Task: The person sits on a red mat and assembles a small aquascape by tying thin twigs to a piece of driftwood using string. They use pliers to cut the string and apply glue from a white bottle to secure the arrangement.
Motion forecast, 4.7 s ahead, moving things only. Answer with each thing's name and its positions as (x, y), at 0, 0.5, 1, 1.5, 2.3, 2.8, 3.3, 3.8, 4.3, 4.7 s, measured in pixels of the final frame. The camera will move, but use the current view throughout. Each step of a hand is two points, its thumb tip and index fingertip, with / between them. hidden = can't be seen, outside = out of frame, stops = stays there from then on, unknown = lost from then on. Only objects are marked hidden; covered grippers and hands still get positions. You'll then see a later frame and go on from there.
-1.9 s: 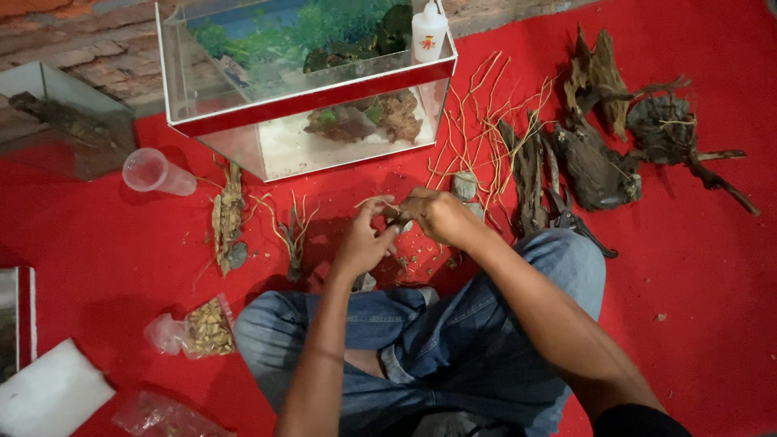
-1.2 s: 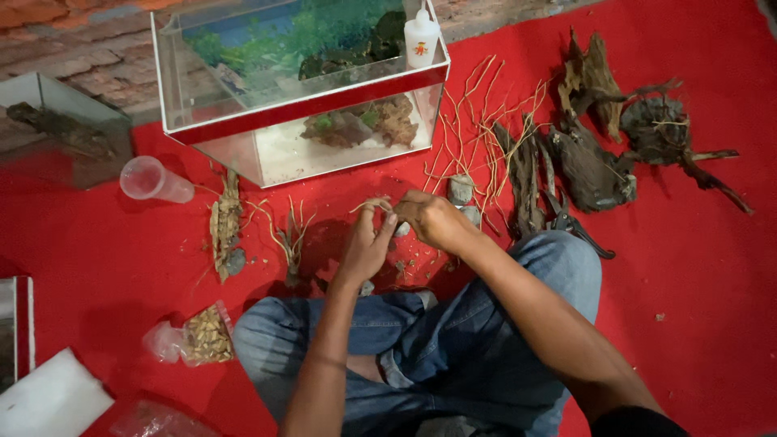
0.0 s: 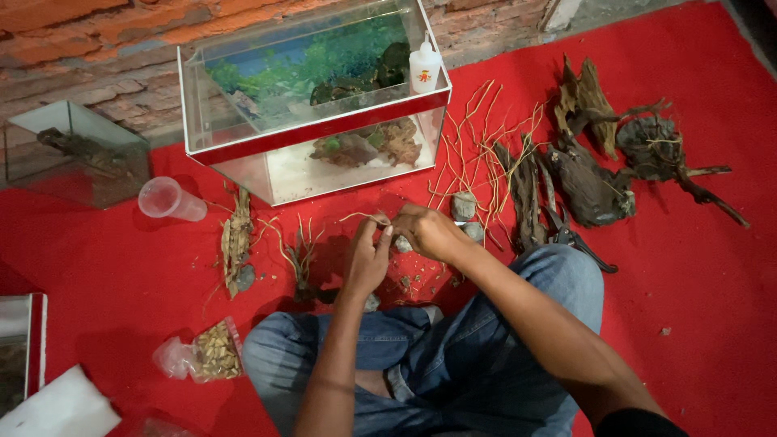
white glue bottle: (425, 68) (425, 68) (425, 68) (425, 68) (425, 68) (425, 68) (425, 68) (425, 68) (424, 60) (445, 134)
dark bent driftwood branch: (386, 246) (386, 249) (383, 252) (384, 252) (378, 261) (376, 261) (376, 261) (366, 259) (362, 247) (359, 245)
thin tan twig: (359, 215) (362, 217) (371, 221) (370, 215) (360, 209) (350, 208) (350, 210) (339, 216) (328, 205) (325, 199)
left hand: (387, 227)/(388, 222) (384, 234)/(379, 224) (386, 235)/(384, 228) (379, 231)/(373, 225) (388, 234)/(386, 233) (386, 232)/(384, 232) (384, 231)/(383, 232) (377, 231)/(375, 229) (369, 218)/(368, 216) (368, 214)/(366, 211)
right hand: (396, 231)/(398, 236) (394, 230)/(396, 235) (396, 230)/(394, 234) (395, 229)/(392, 233) (395, 229)/(389, 236) (387, 227)/(384, 228) (385, 221)/(382, 223) (418, 153)/(427, 146) (403, 66)/(415, 55) (432, 143)/(435, 128)

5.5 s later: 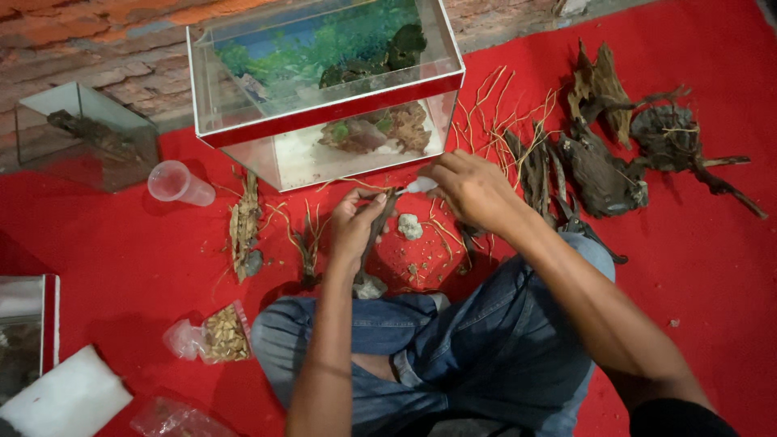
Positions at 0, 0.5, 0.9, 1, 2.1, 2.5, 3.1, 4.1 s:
white glue bottle: (425, 185) (422, 189) (422, 191) (421, 192) (435, 180) (460, 67) (430, 49) (432, 52)
thin tan twig: (351, 181) (356, 179) (357, 180) (358, 181) (357, 179) (358, 182) (361, 185) (367, 184)
right hand: (424, 197)/(425, 179) (423, 202)/(425, 185) (422, 204)/(427, 189) (422, 205)/(429, 191) (434, 198)/(431, 179) (450, 81)/(457, 59) (423, 67)/(430, 33) (397, 197)/(397, 196)

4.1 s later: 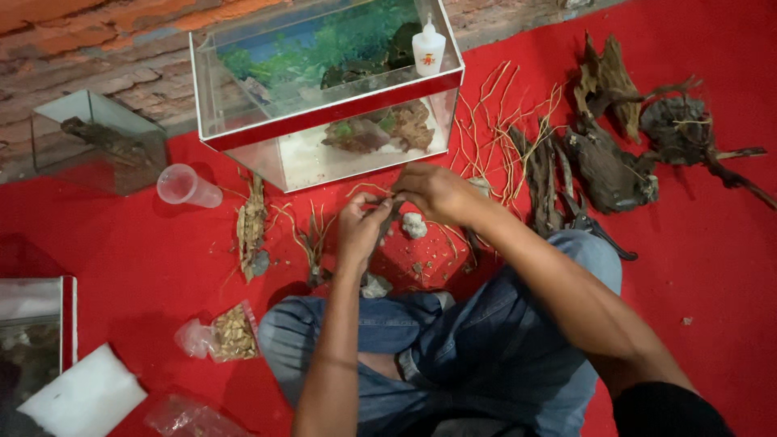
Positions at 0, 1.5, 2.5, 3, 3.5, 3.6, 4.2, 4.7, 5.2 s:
dark bent driftwood branch: (382, 229) (384, 231) (391, 221) (404, 224) (425, 221) (427, 224) (433, 242) (422, 239) (404, 260)
thin tan twig: (368, 185) (370, 184) (385, 156) (394, 142) (403, 132) (406, 129) (451, 183) (396, 153) (407, 171)
left hand: (389, 204)/(387, 202) (391, 216)/(389, 201) (395, 198)/(372, 197) (384, 201)/(374, 201) (391, 233)/(397, 228) (396, 229)/(399, 217) (415, 251)/(406, 235) (394, 224)/(396, 218) (377, 240)/(386, 242)
right hand: (398, 197)/(397, 196) (406, 200)/(400, 191) (398, 253)/(387, 238) (407, 243)/(402, 239) (432, 221)/(420, 224) (433, 222)/(423, 224) (459, 249)/(444, 242) (426, 245)/(410, 246) (442, 245)/(419, 243)

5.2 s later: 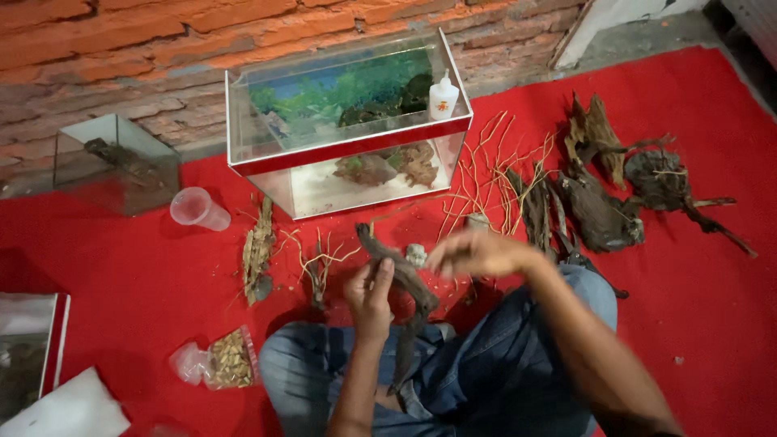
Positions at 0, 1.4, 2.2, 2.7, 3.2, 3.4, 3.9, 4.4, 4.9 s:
white glue bottle: (443, 98) (430, 230) stops
dark bent driftwood branch: (413, 285) (421, 280) (430, 278) stops
left hand: (388, 265)/(397, 267) (395, 254)/(407, 253) (404, 259)/(410, 273) stops
right hand: (450, 272)/(428, 269) (426, 243)/(424, 219) (416, 246)/(414, 222) (416, 245)/(413, 222) (419, 245)/(415, 223) stops

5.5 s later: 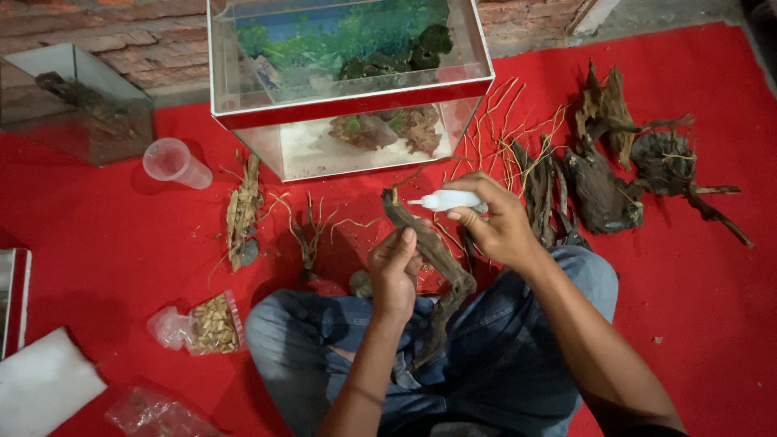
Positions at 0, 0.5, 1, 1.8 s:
white glue bottle: (453, 200) (482, 162) (465, 204) (459, 214)
dark bent driftwood branch: (441, 256) (432, 266) (431, 271) (440, 271)
thin tan twig: (427, 166) (446, 237) (451, 239) (468, 270)
left hand: (414, 225)/(425, 234) (412, 246)/(430, 234) (412, 253)/(429, 245) (423, 258)/(442, 245)
right hand: (447, 211)/(444, 184) (480, 177)/(483, 148) (465, 216)/(462, 187) (460, 220)/(455, 195)

